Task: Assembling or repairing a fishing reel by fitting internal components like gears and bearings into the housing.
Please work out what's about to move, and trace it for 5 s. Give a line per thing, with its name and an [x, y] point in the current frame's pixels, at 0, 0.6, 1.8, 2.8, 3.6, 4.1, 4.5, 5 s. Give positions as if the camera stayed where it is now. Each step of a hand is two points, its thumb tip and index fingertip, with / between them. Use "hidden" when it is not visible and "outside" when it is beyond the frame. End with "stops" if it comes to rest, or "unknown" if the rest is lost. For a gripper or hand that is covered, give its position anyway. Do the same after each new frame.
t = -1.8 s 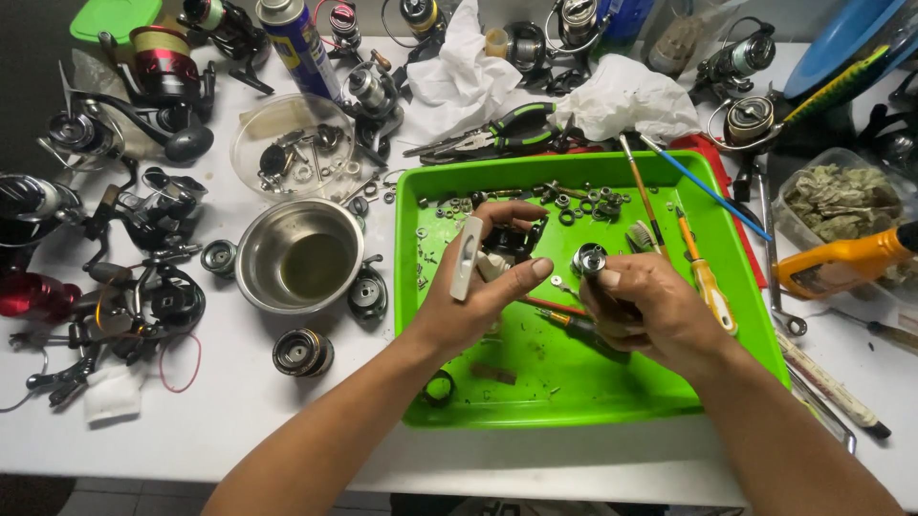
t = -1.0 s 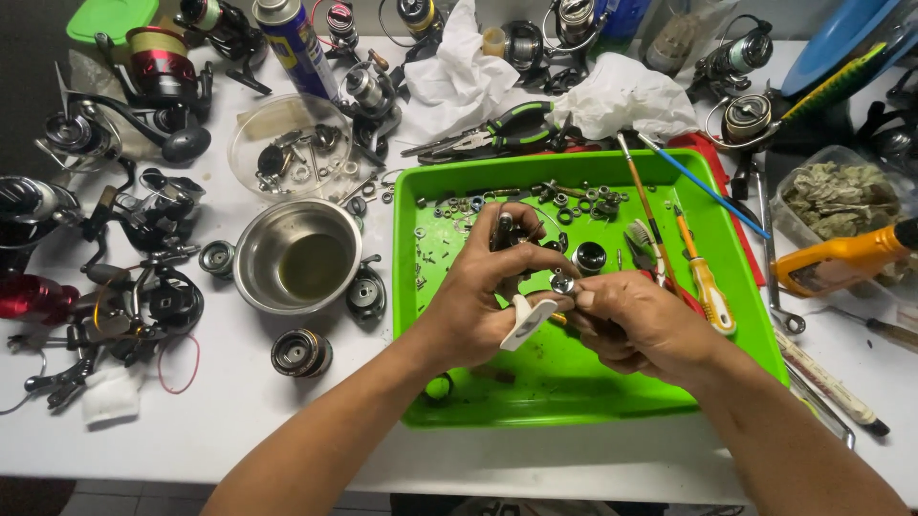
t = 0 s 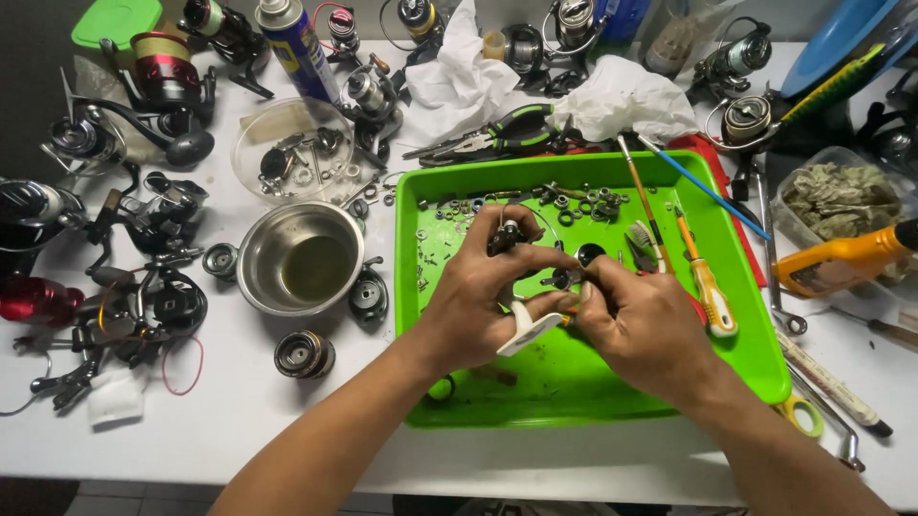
white fishing reel body: [516, 290] [522, 295] [502, 264] [525, 283] [530, 280] [491, 235] [513, 250] [516, 278]
black and chrome reel crank handle: [577, 288] [585, 286] [599, 286] [594, 303] [597, 309] [624, 270] [602, 261] [586, 268]
left hand: [568, 295]/[571, 263] [558, 285]/[552, 275] [539, 266]/[544, 230] [571, 309]/[574, 273] [571, 305]/[571, 273] [492, 208]/[498, 214] [522, 255]/[519, 236] [523, 260]/[511, 238]
right hand: [583, 294]/[584, 298] [589, 290]/[599, 294] [603, 286]/[589, 330] [593, 298]/[588, 332] [628, 281]/[612, 284] [649, 228]/[645, 239] [624, 236]/[627, 243] [604, 247]/[599, 245]

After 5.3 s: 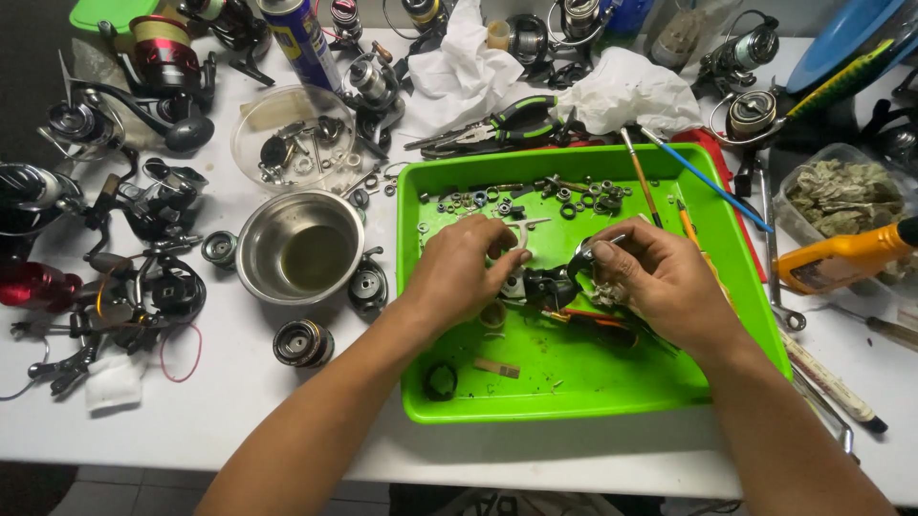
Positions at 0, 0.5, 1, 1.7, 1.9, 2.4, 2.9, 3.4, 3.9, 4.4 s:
white fishing reel body: [519, 275] [525, 255] stops
black and chrome reel crank handle: [578, 262] [583, 254] [587, 273] [587, 290] [589, 307] [597, 322] [600, 317] [598, 312] [596, 309] [604, 319]
left hand: [523, 254]/[513, 244] [563, 282]/[581, 231] [564, 292]/[589, 281] [561, 295]/[575, 300] [573, 310]/[580, 319] [589, 327]/[594, 335] [594, 339]/[590, 329] [591, 338]/[584, 319] [593, 333]/[582, 314] [575, 325]/[576, 330]
right hand: [598, 249]/[590, 249] [620, 245]/[608, 232] [614, 274]/[592, 262] [603, 301]/[577, 286] [598, 320]/[579, 291] [608, 336]/[606, 308] [616, 333]/[643, 324] [607, 333]/[614, 286] [605, 320]/[600, 278] [601, 324]/[588, 295]

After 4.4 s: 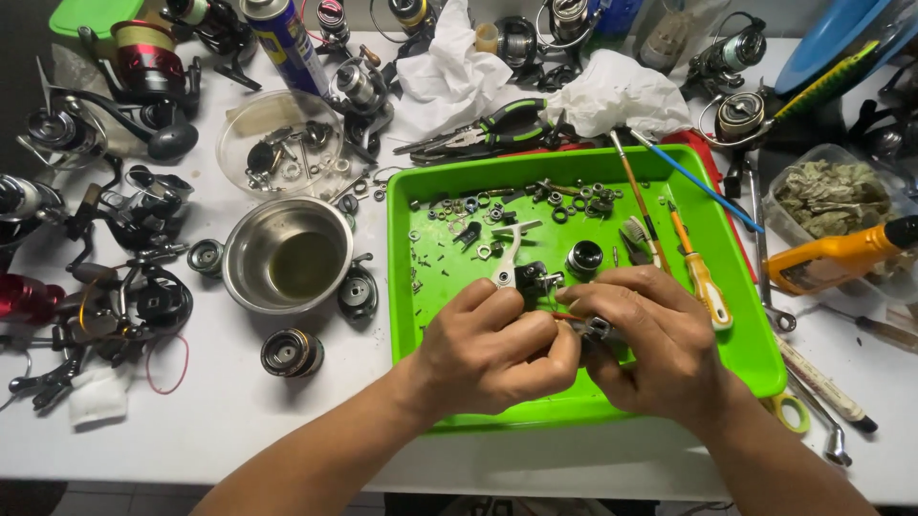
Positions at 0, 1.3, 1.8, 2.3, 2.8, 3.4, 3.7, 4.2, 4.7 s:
black and chrome reel crank handle: [590, 328] [583, 309] [575, 317] [579, 313] [587, 319] [587, 318] [589, 313] [572, 294] [566, 289]
left hand: [560, 335]/[561, 340] [570, 318]/[568, 309] [553, 318]/[565, 342] [555, 311]/[565, 334] [569, 319]/[577, 332] [573, 342]/[573, 330] [574, 326]/[594, 304] [553, 301]/[555, 292] [544, 299]/[545, 299]
right hand: [588, 333]/[575, 303] [585, 314]/[585, 306] [590, 328]/[571, 339] [589, 321]/[570, 325] [585, 332]/[580, 325] [576, 340]/[587, 319] [583, 337]/[570, 296] [590, 296]/[581, 297] [588, 304]/[567, 282]

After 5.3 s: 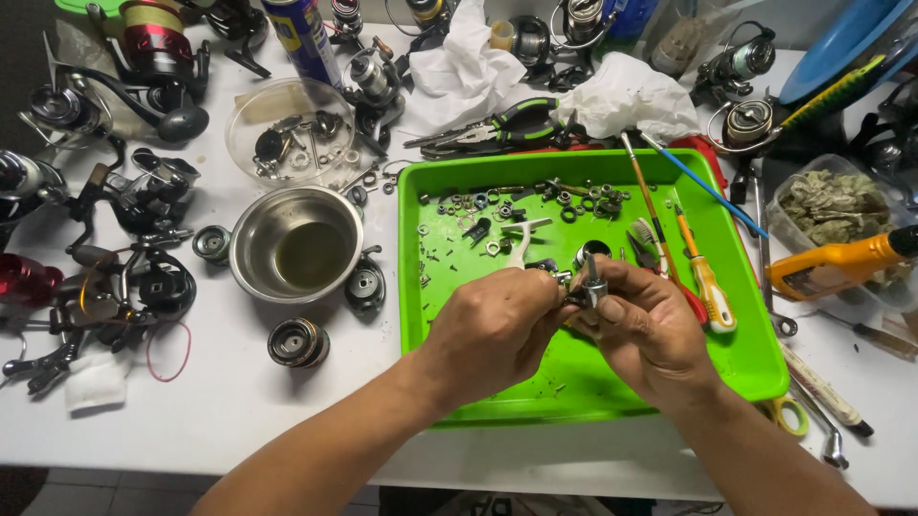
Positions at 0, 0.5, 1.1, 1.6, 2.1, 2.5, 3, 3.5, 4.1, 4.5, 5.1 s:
black and chrome reel crank handle: [582, 292] [581, 288] [584, 302] [572, 298] [566, 281] [494, 217] [497, 220] [506, 234] [565, 297] [575, 325] [563, 330]
left hand: [565, 304]/[552, 315] [560, 297]/[548, 313] [573, 324]/[562, 295] [579, 319]/[545, 279] [570, 301]/[535, 254] [477, 213]/[458, 189] [472, 203]/[469, 177] [490, 214]/[487, 191] [545, 299]/[551, 268] [555, 323]/[555, 285] [552, 336]/[554, 291]
right hand: [599, 306]/[578, 277] [599, 300]/[584, 277] [624, 293]/[586, 294] [611, 274]/[577, 292] [611, 267]/[581, 293] [639, 255]/[632, 237] [622, 300]/[641, 283] [633, 288]/[646, 302] [832, 277]/[850, 282] [813, 293]/[879, 256] [806, 279]/[828, 241]

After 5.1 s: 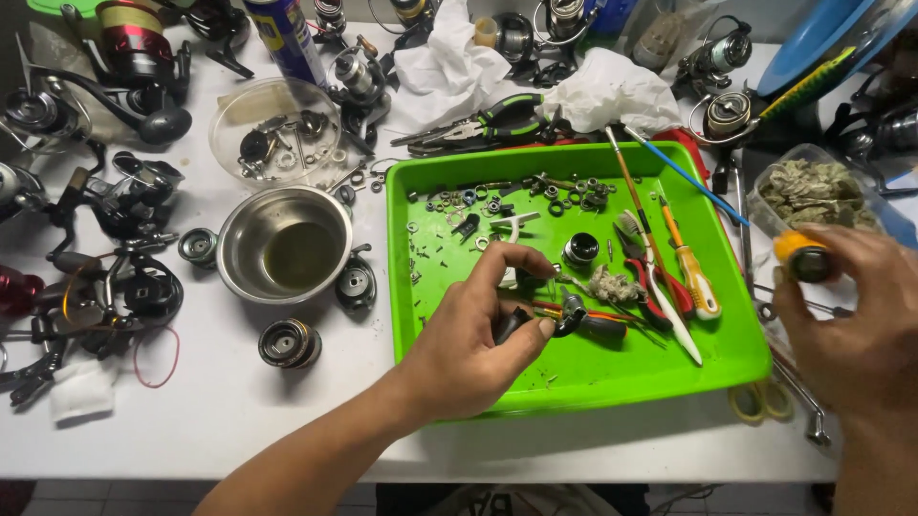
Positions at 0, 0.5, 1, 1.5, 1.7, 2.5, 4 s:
black and chrome reel crank handle: [556, 321] [539, 305] [535, 295] [540, 293] stops
orange oil bottle with black nozzle: [806, 258] [665, 281] [661, 286] [656, 288] [657, 281] [660, 275] [669, 265]
left hand: [546, 327]/[547, 283] [539, 320]/[543, 280] [540, 321]/[530, 303] [537, 306]/[535, 294] [526, 280]/[519, 298] [517, 275]/[516, 296] [517, 272]/[512, 294]
right hand: [789, 266]/[808, 228] [663, 301]/[646, 252] [659, 300]/[646, 254] [649, 307]/[642, 258] [659, 299]/[648, 250] [661, 301]/[652, 246] [674, 283]/[663, 234]

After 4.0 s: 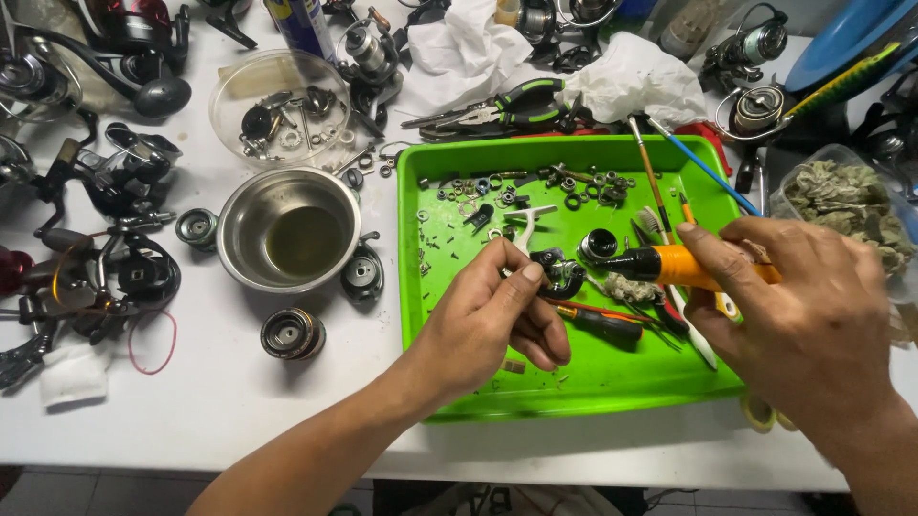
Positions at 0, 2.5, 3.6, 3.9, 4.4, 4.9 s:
black and chrome reel crank handle: [561, 285] [603, 328] [561, 324] [579, 339] [591, 333] [606, 326]
orange oil bottle with black nozzle: [694, 267] [855, 260] stops
left hand: [538, 269]/[531, 293] [573, 330]/[572, 328] [556, 324]/[526, 327] [569, 350]/[567, 322] [582, 352]/[579, 340] [594, 335]/[587, 342]
right hand: [698, 285]/[691, 234] [768, 336]/[777, 277] [559, 342]/[572, 330] [585, 351]/[570, 350] [601, 346]/[591, 309] [611, 336]/[614, 320]

